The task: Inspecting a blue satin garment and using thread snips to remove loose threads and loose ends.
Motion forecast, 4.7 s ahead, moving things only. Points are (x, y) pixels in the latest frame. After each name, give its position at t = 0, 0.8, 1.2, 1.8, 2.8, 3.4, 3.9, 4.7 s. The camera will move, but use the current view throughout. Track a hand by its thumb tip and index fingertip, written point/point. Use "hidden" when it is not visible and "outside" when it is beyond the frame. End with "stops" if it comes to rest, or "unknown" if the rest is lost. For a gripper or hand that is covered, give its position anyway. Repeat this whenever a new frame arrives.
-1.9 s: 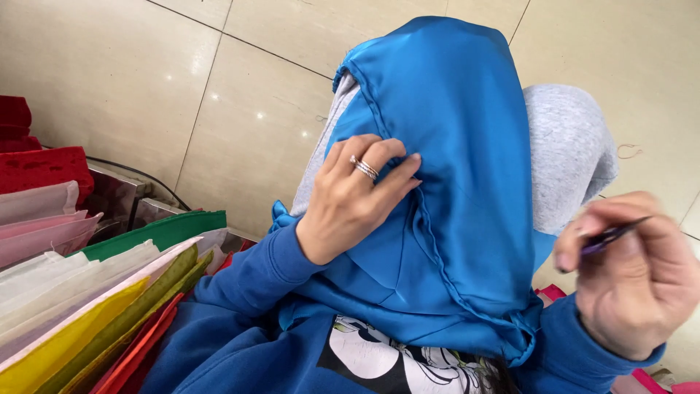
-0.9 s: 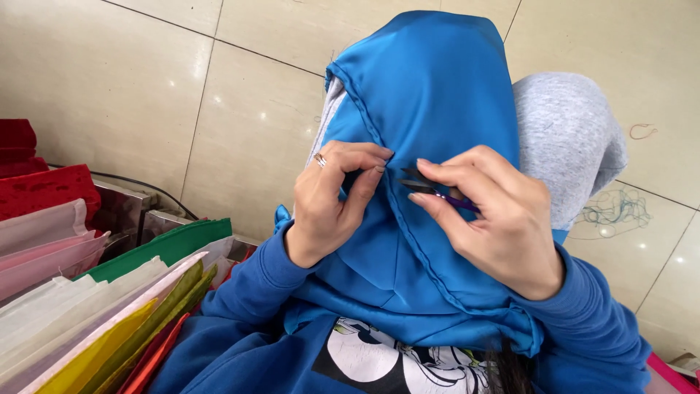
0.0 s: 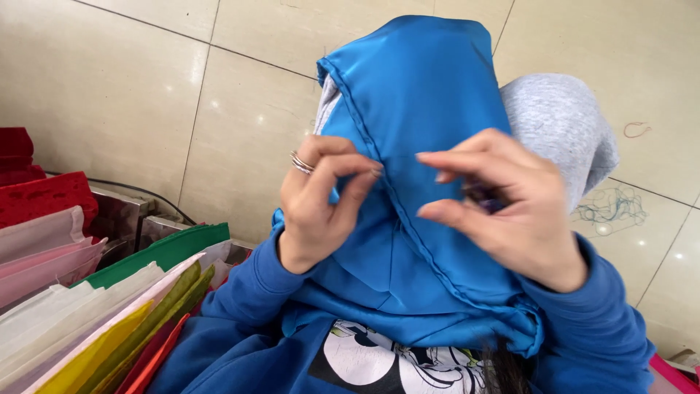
blue satin garment: (410, 181) (379, 152) stops
purple thread snips: (483, 199) (649, 227) (608, 251) (514, 237) stops
left hand: (373, 172)/(371, 167) (361, 154)/(359, 137) (350, 147)/(348, 138) (335, 144)/(330, 142) (592, 248)/(610, 225) (583, 271)/(602, 234) (562, 271)/(575, 260) (529, 261)/(542, 248)
right hand: (421, 214)/(426, 161) (632, 217)/(636, 214) (589, 243)/(603, 240) (556, 198)/(561, 198) (620, 226)/(614, 229) outside (624, 239)/(661, 228) (543, 198)/(541, 200)

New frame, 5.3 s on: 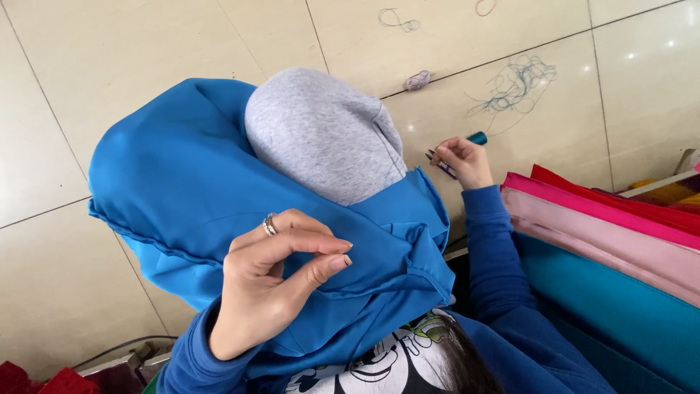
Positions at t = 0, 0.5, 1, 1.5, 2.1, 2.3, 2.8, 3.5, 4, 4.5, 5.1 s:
teal thread spool: (476, 139) (513, 200) (480, 204) hidden hidden hidden hidden (414, 136) (401, 110) stops
left hand: (347, 264)/(342, 251) (351, 265)/(347, 253) (358, 267)/(354, 254) (362, 266)/(358, 256) (355, 268)/(348, 256) (357, 268)/(351, 256) (354, 264)/(347, 252) (335, 268)/(324, 260) (350, 273)/(339, 267) (377, 234)/(381, 219) (408, 220)/(409, 198)
right hand: (439, 151)/(438, 150) (499, 191)/(501, 193) (485, 198)/(485, 198) (450, 219)/(456, 211) (431, 230)/(434, 226) (429, 227)/(431, 223) (429, 212)/(432, 210) (410, 144)/(423, 136) (442, 108)/(433, 98) (400, 142)/(398, 127) (406, 207)/(421, 199)

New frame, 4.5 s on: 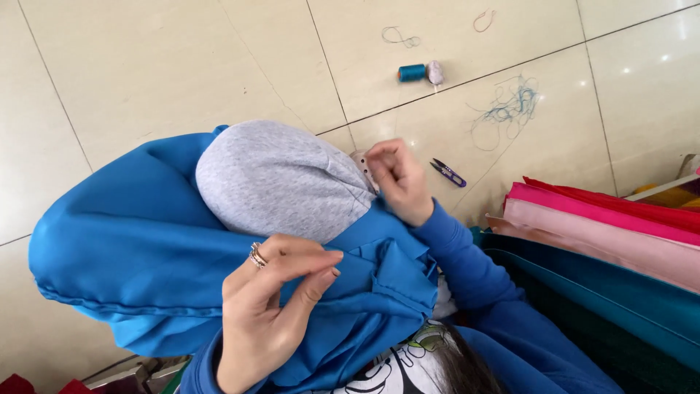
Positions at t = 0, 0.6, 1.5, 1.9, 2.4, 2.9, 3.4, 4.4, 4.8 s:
teal thread spool: (411, 73) (411, 73) (155, 91) (148, 64) outside outside (263, 63) outside outside
strand of teal thread: hidden hidden hidden hidden hidden (17, 85) (56, 105) (126, 140) (86, 197)
left hand: (336, 276)/(336, 263) (363, 264)/(361, 245) outside outside outside outside (16, 259)/outside outside/(12, 159) (47, 223)/(48, 220)
right hand: (376, 168)/(373, 154) (368, 245)/(380, 239) (177, 92)/(143, 96) (153, 80)/(128, 65) outside outside (142, 273)/(89, 151) (313, 93)/(310, 68) (130, 206)/(105, 169)

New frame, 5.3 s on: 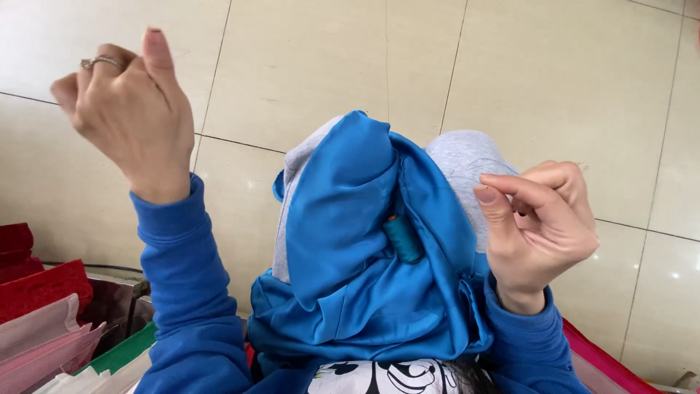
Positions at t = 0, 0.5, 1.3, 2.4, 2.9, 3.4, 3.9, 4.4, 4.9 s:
strand of teal thread: (472, 175) (473, 178) (447, 198) (431, 221) stops
left hand: (163, 30)/(159, 70) (447, 215)/(437, 172) (442, 203)/(430, 201) (425, 232)/(425, 216) (428, 235)/(429, 222) (427, 236)/(428, 223) (428, 237)/(429, 227) stops
right hand: (473, 180)/(491, 178) (476, 188)/(487, 187) (439, 197)/(452, 197) (427, 226)/(443, 222) (427, 224)/(443, 222) (423, 228)/(439, 223) (420, 233)/(438, 228) stops

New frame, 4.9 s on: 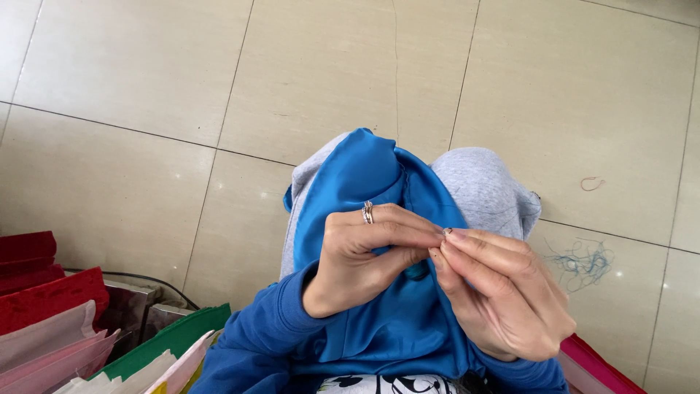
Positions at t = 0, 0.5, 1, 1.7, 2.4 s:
right hand: (430, 248)/(447, 244) (431, 251)/(448, 246) (429, 258)/(448, 253) (440, 263)/(459, 227) (438, 242)/(443, 235)

